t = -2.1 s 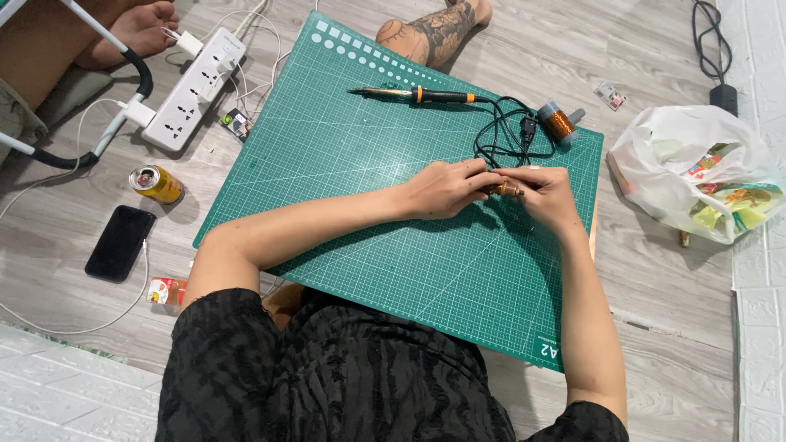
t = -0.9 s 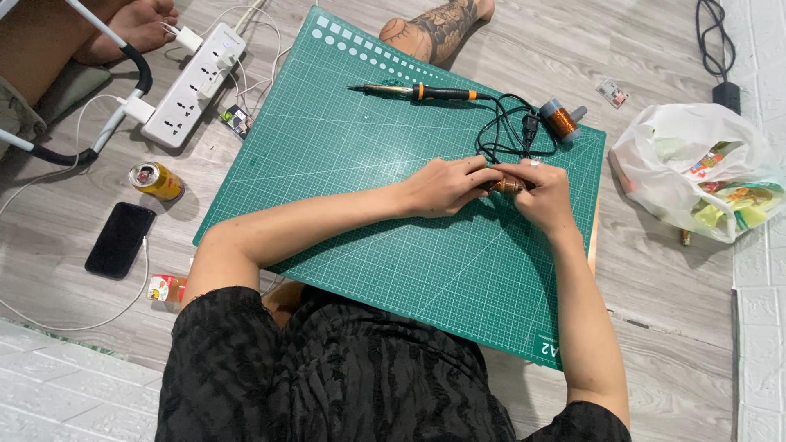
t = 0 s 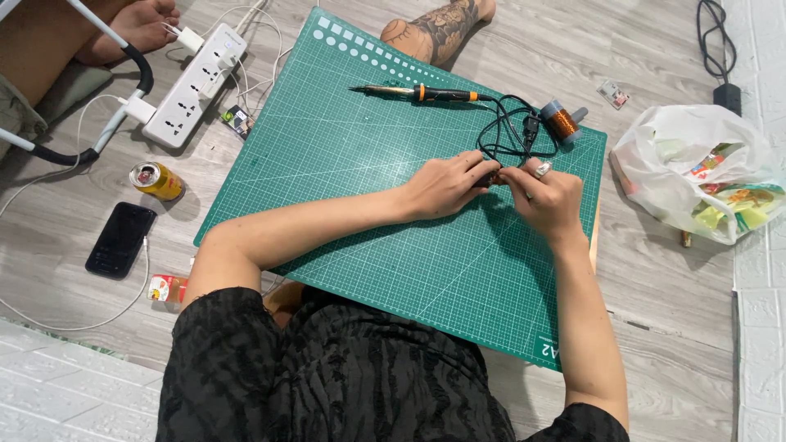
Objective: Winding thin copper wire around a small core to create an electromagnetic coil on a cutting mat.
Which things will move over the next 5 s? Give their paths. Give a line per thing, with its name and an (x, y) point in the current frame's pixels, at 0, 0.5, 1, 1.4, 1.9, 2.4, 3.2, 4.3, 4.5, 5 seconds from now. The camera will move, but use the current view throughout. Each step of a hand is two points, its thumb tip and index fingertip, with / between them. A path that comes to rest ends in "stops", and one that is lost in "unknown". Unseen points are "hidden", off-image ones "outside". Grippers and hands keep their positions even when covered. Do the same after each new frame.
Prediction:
copper-wound core (motor armature): (486, 179) (491, 168) (499, 194) (492, 193) (492, 185) (473, 139) (470, 146) (472, 156) (475, 162) (473, 195)
left hand: (486, 186)/(497, 163) (485, 176)/(494, 155) (490, 201)/(507, 187) (489, 200)/(504, 178) (489, 192)/(496, 173) (472, 145)/(476, 136) (483, 151)/(479, 141) (481, 158)/(479, 158) (483, 165)/(485, 165) (480, 205)/(478, 188)
right hand: (506, 168)/(506, 173) (507, 176)/(505, 190) (513, 171)/(505, 164) (512, 167)/(516, 166) (503, 168)/(539, 187) (503, 172)/(499, 172) (506, 179)/(495, 173) (484, 183)/(480, 179) (491, 181)/(481, 175) (487, 180)/(488, 176)

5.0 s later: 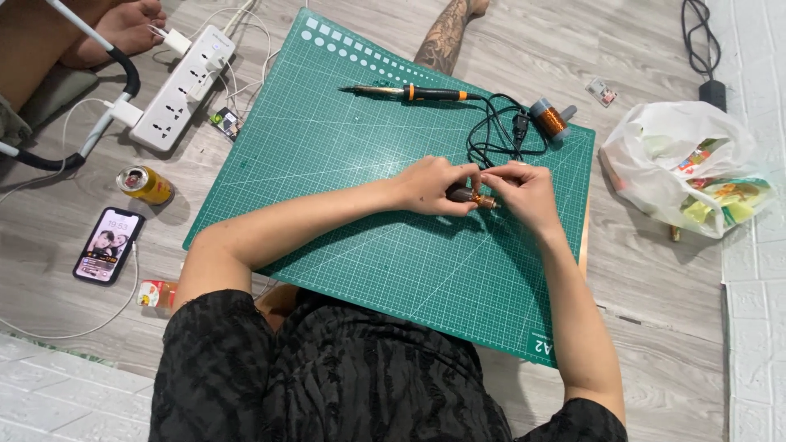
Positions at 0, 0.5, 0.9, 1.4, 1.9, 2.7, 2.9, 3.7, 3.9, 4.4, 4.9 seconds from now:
copper-wound core (motor armature): (467, 195) (468, 171) (469, 160) (467, 161) (474, 176) (473, 187) (470, 186) (478, 196) (473, 230) (475, 226) (475, 201)
left hand: (474, 205)/(472, 188) (478, 178)/(481, 166) (481, 163)/(481, 157) (481, 166)/(481, 155) (480, 183)/(480, 167) (479, 195)/(477, 172) (477, 194)/(478, 170) (480, 199)/(475, 191) (471, 236)/(477, 231) (473, 231)/(479, 226) (477, 208)/(486, 190)
right hand: (480, 180)/(481, 176) (487, 171)/(487, 176) (495, 173)/(486, 168) (490, 178)/(482, 172) (494, 174)/(488, 172) (492, 166)/(501, 172) (489, 168)/(498, 175) (535, 143)/(535, 149) (541, 141)/(546, 147) (522, 147)/(546, 134) (507, 174)/(493, 173)

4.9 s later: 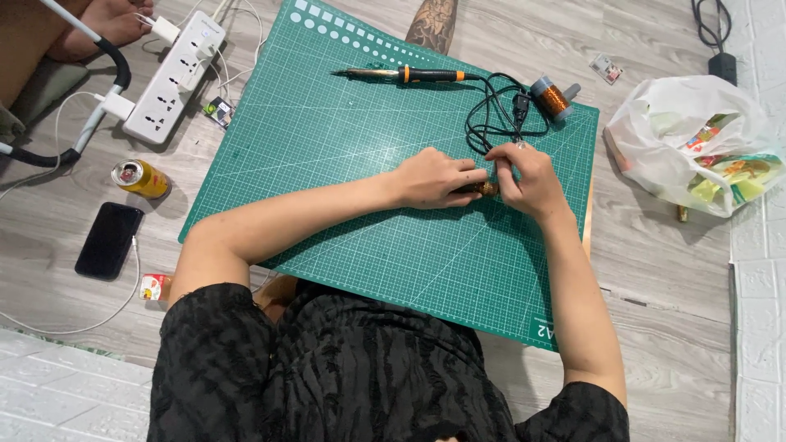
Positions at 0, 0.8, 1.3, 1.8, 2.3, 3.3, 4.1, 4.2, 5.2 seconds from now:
copper-wound core (motor armature): (474, 188) (471, 152) (473, 162) (471, 175) (468, 167) (478, 176) (473, 162) (473, 158) (484, 188)
left hand: (476, 194)/(485, 177) (476, 158)/(472, 141) (480, 171)/(479, 153) (477, 187)/(478, 160) (475, 173)/(479, 154) (483, 187)/(483, 169) (475, 174)/(481, 149) (477, 169)/(481, 146) (486, 196)/(485, 179)
right hand: (505, 158)/(491, 158) (495, 156)/(491, 162) (497, 172)/(486, 172) (497, 148)/(500, 153) (488, 156)/(498, 164) (496, 168)/(487, 164) (487, 162)/(491, 165) stops

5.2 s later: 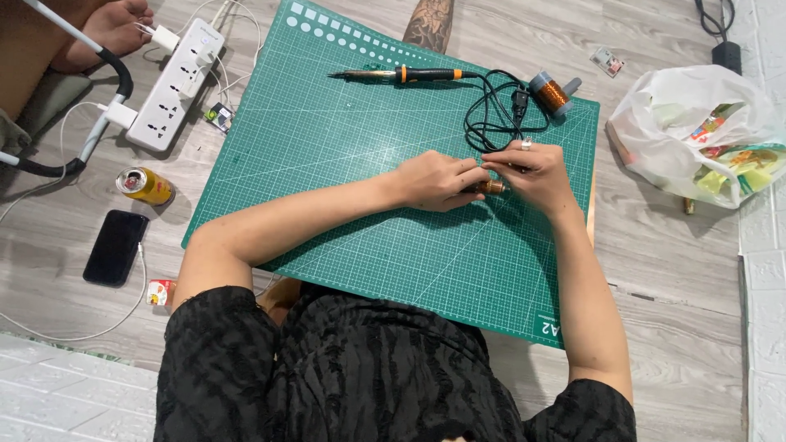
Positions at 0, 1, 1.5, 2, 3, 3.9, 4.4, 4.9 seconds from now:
copper-wound core (motor armature): (481, 187) (472, 169) (470, 159) (468, 149) (473, 172) (470, 163) (470, 151) (472, 158)
left hand: (484, 194)/(482, 178) (477, 175)/(476, 151) (476, 165)/(470, 150) (473, 154)/(470, 138) (480, 178)/(480, 164) (472, 168)/(469, 152) (474, 159)/(471, 140) (473, 161)/(467, 150)

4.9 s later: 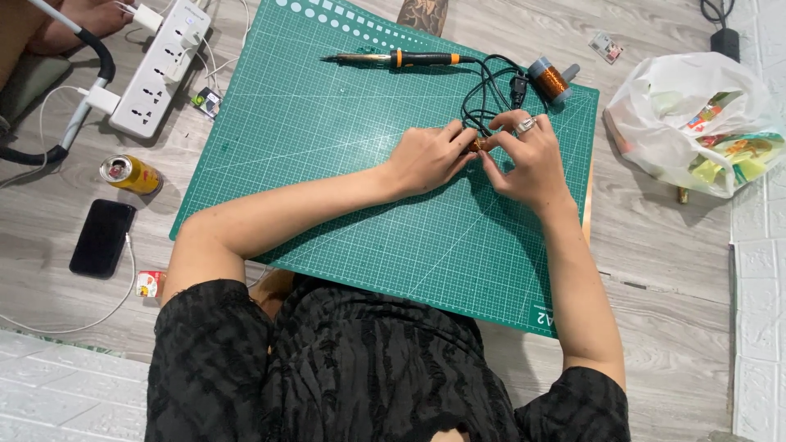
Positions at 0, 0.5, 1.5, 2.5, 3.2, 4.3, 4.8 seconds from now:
copper-wound core (motor armature): (472, 147) (475, 158) (475, 155) (473, 187) (469, 199) stops
left hand: (472, 150)/(467, 139) (473, 159)/(469, 155) (477, 160)/(470, 151) (484, 202)/(488, 192) (473, 227)/(481, 223) (474, 228)/(482, 226) (472, 234)/(477, 231)
right hand: (483, 147)/(491, 151) (490, 148)/(497, 151) (490, 147)/(497, 152) (509, 132)/(500, 143) (479, 147)/(479, 152) (464, 151)/(463, 145) (509, 117)/(505, 115)

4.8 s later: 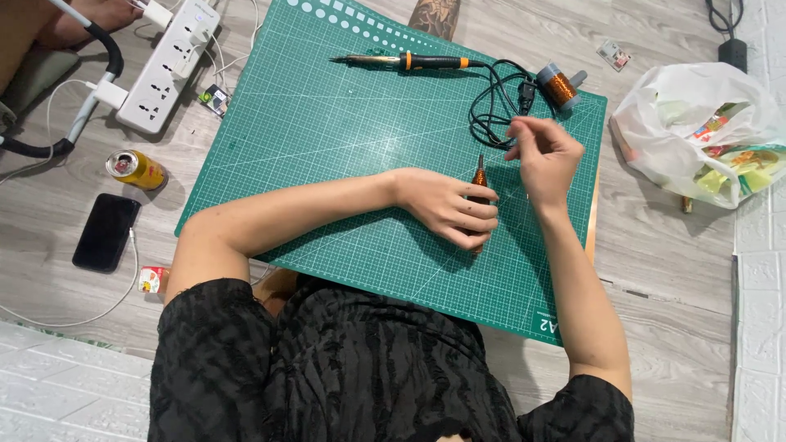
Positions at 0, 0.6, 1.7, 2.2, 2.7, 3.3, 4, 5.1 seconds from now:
right hand: (516, 122)/(512, 120) (501, 155)/(498, 129) (511, 143)/(513, 142) (487, 164)/(487, 157) (504, 131)/(505, 136) (489, 162)/(488, 153) (502, 137)/(501, 136) (489, 153)/(489, 145)

